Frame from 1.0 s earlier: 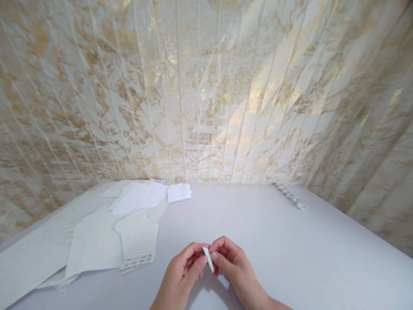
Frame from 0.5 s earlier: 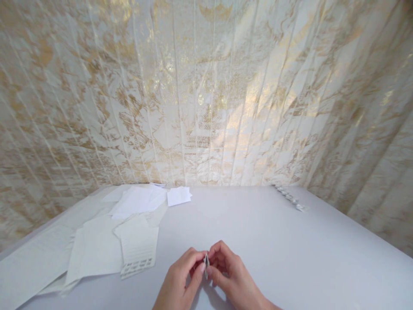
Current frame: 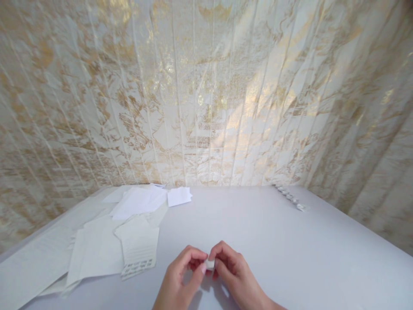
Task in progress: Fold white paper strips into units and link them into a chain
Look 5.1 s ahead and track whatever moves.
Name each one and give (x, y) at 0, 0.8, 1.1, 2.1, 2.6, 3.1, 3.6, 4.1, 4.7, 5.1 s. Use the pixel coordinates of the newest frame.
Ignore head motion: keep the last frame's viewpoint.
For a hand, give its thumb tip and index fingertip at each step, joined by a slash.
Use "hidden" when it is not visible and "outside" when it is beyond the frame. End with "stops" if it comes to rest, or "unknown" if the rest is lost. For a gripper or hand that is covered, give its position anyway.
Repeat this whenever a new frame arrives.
small folded white paper unit: (210, 264) (208, 267) (211, 274) (210, 266) (208, 267) (206, 268) (214, 260) (207, 269) stops
left hand: (206, 262)/(208, 262) (211, 267)/(205, 288) (212, 275)/(207, 295) (207, 271)/(208, 266) (204, 263)/(203, 271) (206, 263)/(197, 262) (211, 265)/(209, 280) (204, 257)/(201, 284) (209, 260)/(201, 281) (212, 266)/(201, 283)
right hand: (210, 260)/(210, 264) (213, 260)/(212, 265) (211, 262)/(215, 275) (213, 256)/(216, 260) (208, 263)/(212, 269) (209, 266)/(208, 259) (215, 265)/(214, 267) (206, 274)/(207, 272) (210, 261)/(215, 269) (210, 261)/(212, 259)

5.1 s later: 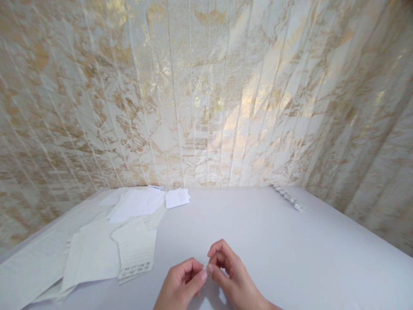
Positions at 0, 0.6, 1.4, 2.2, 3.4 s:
small folded white paper unit: (205, 269) (204, 265) (205, 266) (207, 260) (204, 264)
left hand: (210, 268)/(199, 286) (204, 267)/(202, 275) (202, 264)/(200, 272) (201, 263)/(201, 263) (199, 259)/(197, 269)
right hand: (208, 264)/(210, 261) (208, 262)/(209, 267) (208, 265)/(210, 270) (205, 266)/(211, 263) (210, 264)/(212, 261)

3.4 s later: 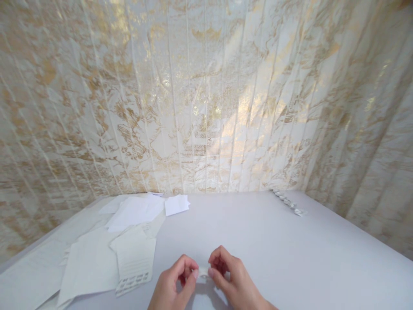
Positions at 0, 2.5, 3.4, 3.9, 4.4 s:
small folded white paper unit: (203, 273) (211, 275) (308, 218) stops
right hand: (210, 273)/(212, 270) (225, 268)/(213, 257) (306, 216)/(308, 213) (312, 207)/(314, 204) (242, 253)/(235, 242)

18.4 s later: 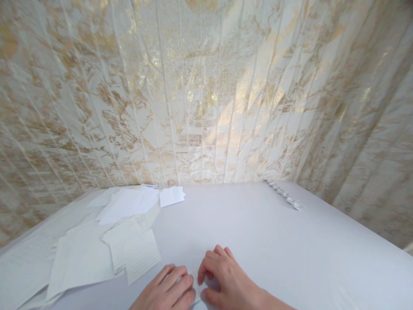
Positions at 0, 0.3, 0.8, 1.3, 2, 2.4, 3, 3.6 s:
white paper strip: (197, 288) (197, 287) (200, 278) (201, 277) (202, 273) (202, 275) stops
left hand: (190, 296)/(192, 298) (194, 288)/(189, 299) (193, 279)/(194, 287) (192, 281)/(194, 284) (195, 280)/(193, 283) (196, 281)/(193, 291) (195, 285)/(193, 288) (194, 285)/(194, 285)
right hand: (206, 295)/(200, 285) (208, 289)/(200, 284) (207, 301)/(207, 299) (212, 305)/(206, 301) (203, 307)/(206, 302) (208, 308)/(203, 297) outside/(205, 309) outside

